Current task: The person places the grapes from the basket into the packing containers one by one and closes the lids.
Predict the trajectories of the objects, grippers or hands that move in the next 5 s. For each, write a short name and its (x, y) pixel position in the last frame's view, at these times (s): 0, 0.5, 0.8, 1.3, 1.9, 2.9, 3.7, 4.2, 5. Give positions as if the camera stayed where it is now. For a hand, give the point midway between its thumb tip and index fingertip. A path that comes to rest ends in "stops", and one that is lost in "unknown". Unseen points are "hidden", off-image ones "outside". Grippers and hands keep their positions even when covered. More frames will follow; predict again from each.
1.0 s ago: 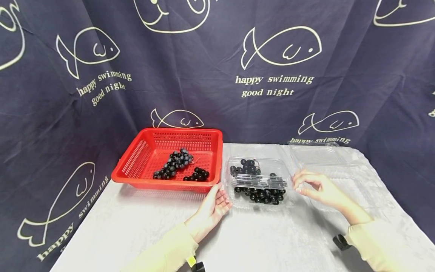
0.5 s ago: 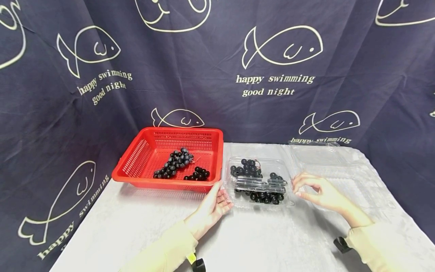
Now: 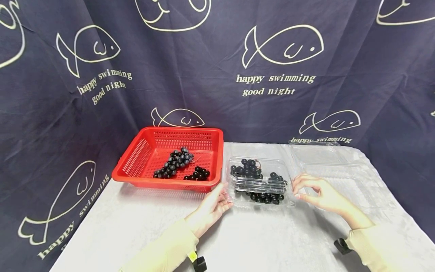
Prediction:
left hand: (231, 186) (232, 190) (232, 193) (232, 194) (232, 194) (232, 195) (234, 198) stops
right hand: (301, 197) (303, 197) (304, 194) (305, 182) (302, 188) (293, 202) stops

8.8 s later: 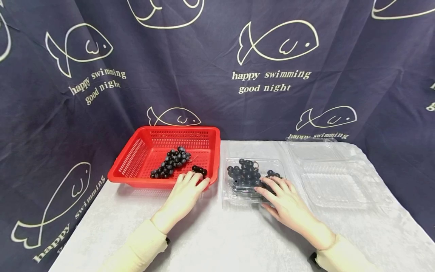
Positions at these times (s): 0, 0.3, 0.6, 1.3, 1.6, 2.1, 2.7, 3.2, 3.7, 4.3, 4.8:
clear plastic clamshell container: (255, 182) (255, 183) (255, 183) (255, 180) (255, 177) (254, 172) (253, 168) (252, 164) (251, 159) (250, 154) (249, 150)
right hand: (261, 196) (263, 197) (262, 196) (262, 192) (261, 188) (260, 183) (259, 178) (258, 173) (258, 168) (257, 162) (256, 158)

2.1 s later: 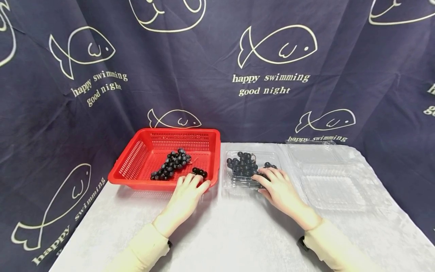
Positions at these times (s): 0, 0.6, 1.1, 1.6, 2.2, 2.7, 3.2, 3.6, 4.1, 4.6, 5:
clear plastic clamshell container: (254, 174) (253, 169) (252, 165) (251, 161) (250, 155) (250, 152) (249, 149) stops
right hand: (260, 185) (259, 179) (259, 175) (258, 170) (257, 164) (257, 160) (256, 157) (256, 155) (255, 155) (257, 155) (266, 151)

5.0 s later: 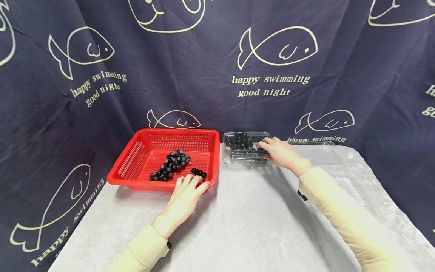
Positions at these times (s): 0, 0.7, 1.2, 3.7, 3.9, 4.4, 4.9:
left hand: (207, 190) (206, 191) (207, 190) (186, 160) (181, 157) stops
right hand: (265, 152) (287, 147) (307, 144) unknown

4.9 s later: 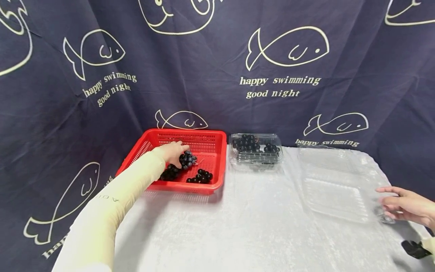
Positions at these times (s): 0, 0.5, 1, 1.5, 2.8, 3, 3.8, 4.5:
clear plastic clamshell container: (335, 182) (332, 183) (328, 183) (326, 183) (327, 184) (327, 183) (326, 179) (313, 176)
large bunch of dark blue grapes: (179, 165) (179, 165) (179, 166) (179, 167) (179, 166) (178, 164) (182, 155) (188, 147)
left hand: (189, 158) (190, 159) (191, 164) (192, 165) (192, 161) (190, 159) (194, 151) (198, 143)
right hand: (386, 198) (381, 200) (377, 200) (375, 201) (381, 200) (382, 198) (382, 193) (366, 192)

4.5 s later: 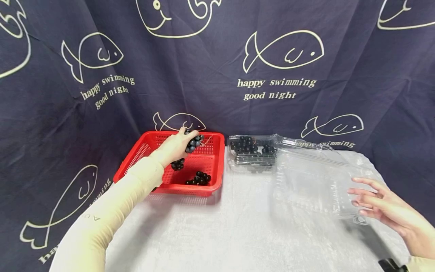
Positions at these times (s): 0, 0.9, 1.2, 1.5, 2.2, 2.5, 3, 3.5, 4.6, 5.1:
clear plastic clamshell container: (311, 176) (291, 179) (279, 181) (269, 180) (262, 178) (259, 177) stops
large bunch of dark blue grapes: (186, 148) (200, 147) (203, 148) (208, 147) (225, 153) (235, 157) (245, 162) (254, 171) (255, 191) (256, 194)
left hand: (196, 145) (208, 142) (211, 141) (215, 141) (235, 148) (244, 153) (255, 160) (263, 170) (265, 190) (267, 194)
right hand: (362, 190) (337, 190) (326, 192) (315, 194) (302, 196) (298, 195) (294, 194) stops

